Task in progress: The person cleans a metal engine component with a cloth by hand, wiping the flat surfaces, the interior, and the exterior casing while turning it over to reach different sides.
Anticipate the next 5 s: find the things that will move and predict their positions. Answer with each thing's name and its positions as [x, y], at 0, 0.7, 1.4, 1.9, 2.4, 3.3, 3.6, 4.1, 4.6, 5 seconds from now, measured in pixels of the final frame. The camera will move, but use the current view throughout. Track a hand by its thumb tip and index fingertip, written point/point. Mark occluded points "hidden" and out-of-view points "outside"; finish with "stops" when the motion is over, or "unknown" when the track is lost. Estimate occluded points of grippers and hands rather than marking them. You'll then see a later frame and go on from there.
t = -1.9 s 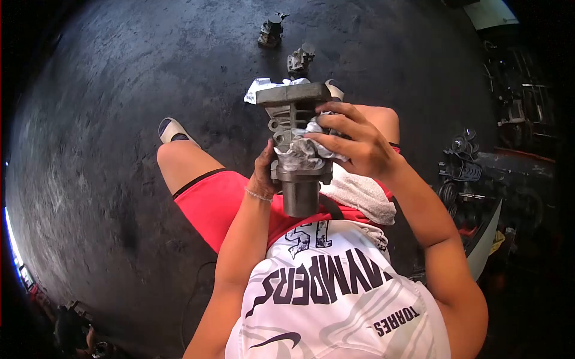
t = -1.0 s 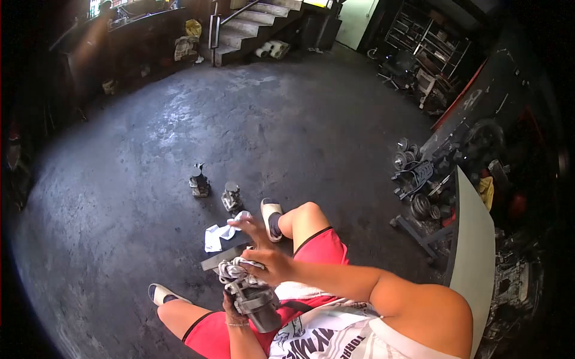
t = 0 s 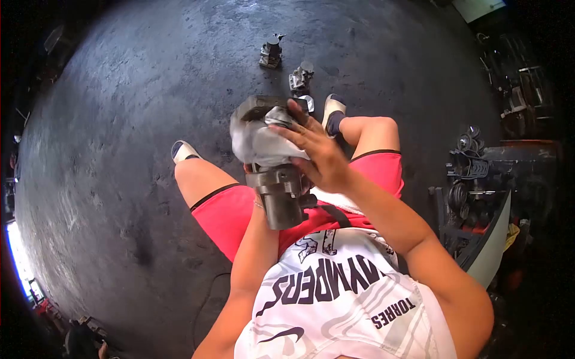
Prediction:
gray cast-metal valve housing: [277, 166] [276, 159] [283, 162] [276, 179] [275, 177] [267, 184] [269, 187] [258, 167] [251, 152] [258, 156]
grease-stained white rag: [263, 139] [348, 106] [312, 73] [270, 120] [313, 73] [296, 162] [300, 170] [349, 107] [333, 101] [328, 99]
left hand: [245, 154]/[282, 135] [239, 158]/[290, 138] [256, 177]/[288, 147] [252, 166]/[281, 145] [255, 161]/[279, 143] [261, 159]/[281, 144] [263, 166]/[292, 148] [241, 180]/[294, 156] [246, 160]/[282, 147] [254, 156]/[286, 142]
right hand: [290, 159]/[278, 129] [368, 116]/[358, 106] [327, 69]/[315, 77] [264, 101]/[262, 101] [352, 50]/[339, 49] [294, 160]/[280, 122] [299, 156]/[277, 123] [359, 105]/[353, 90] [356, 97]/[356, 94] [343, 114]/[348, 77]

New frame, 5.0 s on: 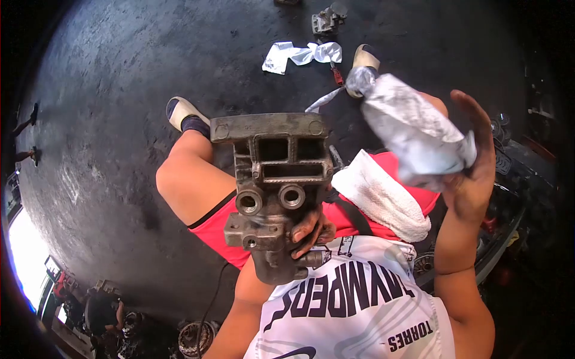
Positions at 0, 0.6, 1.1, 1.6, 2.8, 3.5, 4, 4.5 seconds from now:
gray cast-metal valve housing: [274, 191] [289, 193] [290, 191] [298, 184] [293, 159] [297, 184] [295, 197] [289, 192]
grease-stained white rag: [413, 128] [307, 183] [317, 189] [342, 191] [347, 134] [414, 133] [385, 165] [389, 182]
left hand: [268, 191]/[321, 169] [285, 172]/[308, 144] [269, 221]/[300, 157] [276, 214]/[310, 162] [272, 181]/[291, 144] [269, 195]/[311, 184] [264, 200]/[307, 182] [265, 201]/[308, 176]
right hand: [434, 180]/[457, 100] [349, 215]/[335, 155] [342, 202]/[333, 144] [359, 203]/[361, 142] [351, 151]/[342, 103] [430, 133]/[420, 118] [397, 190]/[401, 155] [385, 201]/[403, 158]

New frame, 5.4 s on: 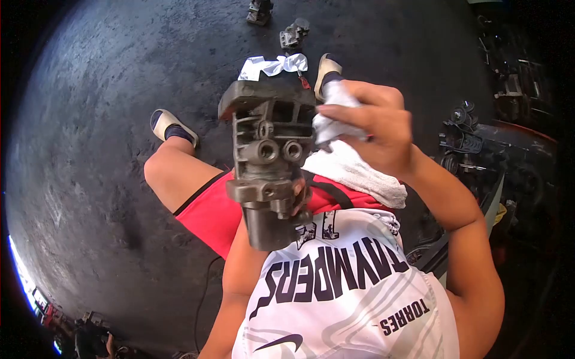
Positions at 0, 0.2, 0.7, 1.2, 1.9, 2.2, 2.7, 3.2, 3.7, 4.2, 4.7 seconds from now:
gray cast-metal valve housing: [270, 160] [254, 162] [233, 166] [252, 156] [257, 145] [210, 154] [208, 145] [221, 144] [226, 188] [225, 168] [223, 176]
grease-stained white rag: [338, 117] [353, 118] [252, 157] [288, 149] [264, 124] [260, 120] [248, 124] [247, 71] [220, 144] [297, 147] [329, 120]
left hand: [252, 162]/[282, 147] [237, 180]/[281, 172] [230, 165]/[266, 151] [248, 141]/[279, 125] [241, 153]/[274, 135] [197, 167]/[218, 152] [207, 154]/[226, 140] [208, 155]/[233, 139] [211, 177]/[227, 150] [207, 178]/[235, 154] [212, 178]/[236, 162]
right hand: [338, 133]/[323, 108] [353, 139]/[362, 112] [268, 206]/[240, 144] [287, 212]/[273, 132] [344, 77]/[346, 68] [290, 110]/[293, 108] [255, 122]/[259, 115] [262, 82]/[261, 80] [261, 180]/[256, 168] [320, 141]/[286, 129] [388, 118]/[369, 108]

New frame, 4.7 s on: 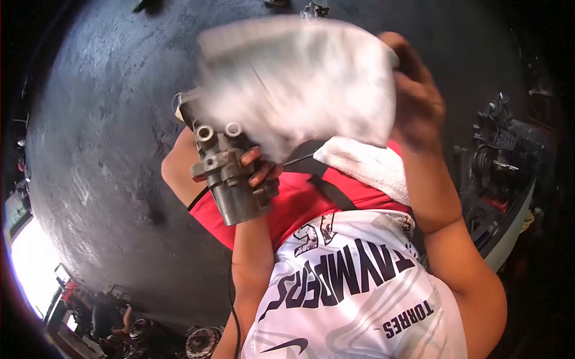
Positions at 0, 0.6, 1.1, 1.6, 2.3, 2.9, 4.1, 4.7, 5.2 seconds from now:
gray cast-metal valve housing: [225, 154] [219, 160] [228, 155] [238, 144] [265, 142] [308, 156] [256, 108] [249, 75] [240, 81]
grease-stained white rag: [301, 85] [252, 117] [248, 108] [273, 75] [297, 110] hidden [270, 97] [251, 69] [258, 70]
left hand: [215, 156]/[237, 140] [217, 154]/[233, 146] [228, 155]/[240, 150] [241, 151]/[247, 150] [232, 156]/[277, 146] [287, 192]/[244, 126] [236, 117]/[256, 90] [230, 70]/[252, 56] [228, 81]/[243, 60]
right hand: [381, 81]/[358, 71] [266, 161]/[242, 140] [274, 135]/[246, 124] [275, 99]/[270, 84] [256, 72]/[247, 99] [326, 82]/[293, 108] [301, 126]/[280, 117] [278, 80]/[272, 62] [277, 94]/[271, 63]

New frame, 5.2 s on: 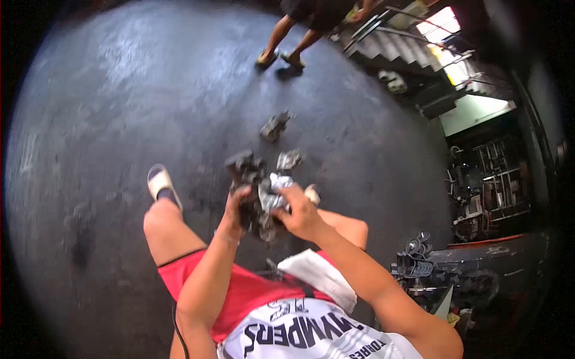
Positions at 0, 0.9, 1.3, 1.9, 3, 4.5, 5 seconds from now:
gray cast-metal valve housing: [253, 193] [259, 204] [259, 203] [247, 187] [251, 189] [255, 191] [251, 188]
grease-stained white rag: [274, 193] [282, 197] [279, 196] [267, 195] [321, 188] [274, 203] [273, 198]
left hand: [250, 189]/[259, 180] [249, 194]/[262, 188] [246, 192]/[259, 185] [242, 186]/[261, 180] [229, 178]/[247, 165] [244, 185]/[258, 176] [236, 183]/[256, 176]
right hand: [274, 212]/[278, 192] [278, 215]/[282, 205] [284, 209]/[279, 198] [264, 220]/[265, 210] [318, 198]/[328, 187] [287, 169]/[289, 173] [266, 215]/[266, 205]

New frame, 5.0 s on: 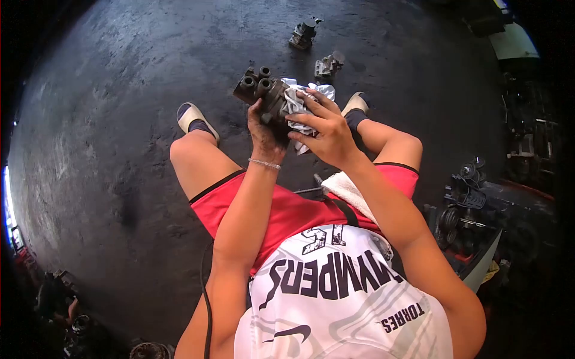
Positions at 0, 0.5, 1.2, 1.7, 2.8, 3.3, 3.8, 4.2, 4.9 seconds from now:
gray cast-metal valve housing: [274, 101] [280, 110] [292, 114] [281, 102] [277, 101] [278, 102] [281, 107] [301, 119] [287, 114]
grease-stained white rag: [301, 109] [321, 116] [317, 101] [289, 100] [331, 105] hidden hidden hidden [340, 118]
left hand: [254, 100]/[279, 87] [257, 103]/[280, 87] [272, 109]/[294, 99] [268, 105]/[287, 91] [249, 97]/[272, 82] [246, 101]/[266, 84] [246, 102]/[269, 81] [266, 107]/[289, 89] [276, 119]/[280, 97]
right hand: [296, 132]/[292, 120] [317, 115]/[324, 109] [314, 118]/[314, 105] [304, 125]/[298, 118] [327, 113]/[331, 91] [331, 99]/[309, 97] [335, 109]/[294, 111] [337, 127]/[301, 123] [333, 129]/[313, 126]

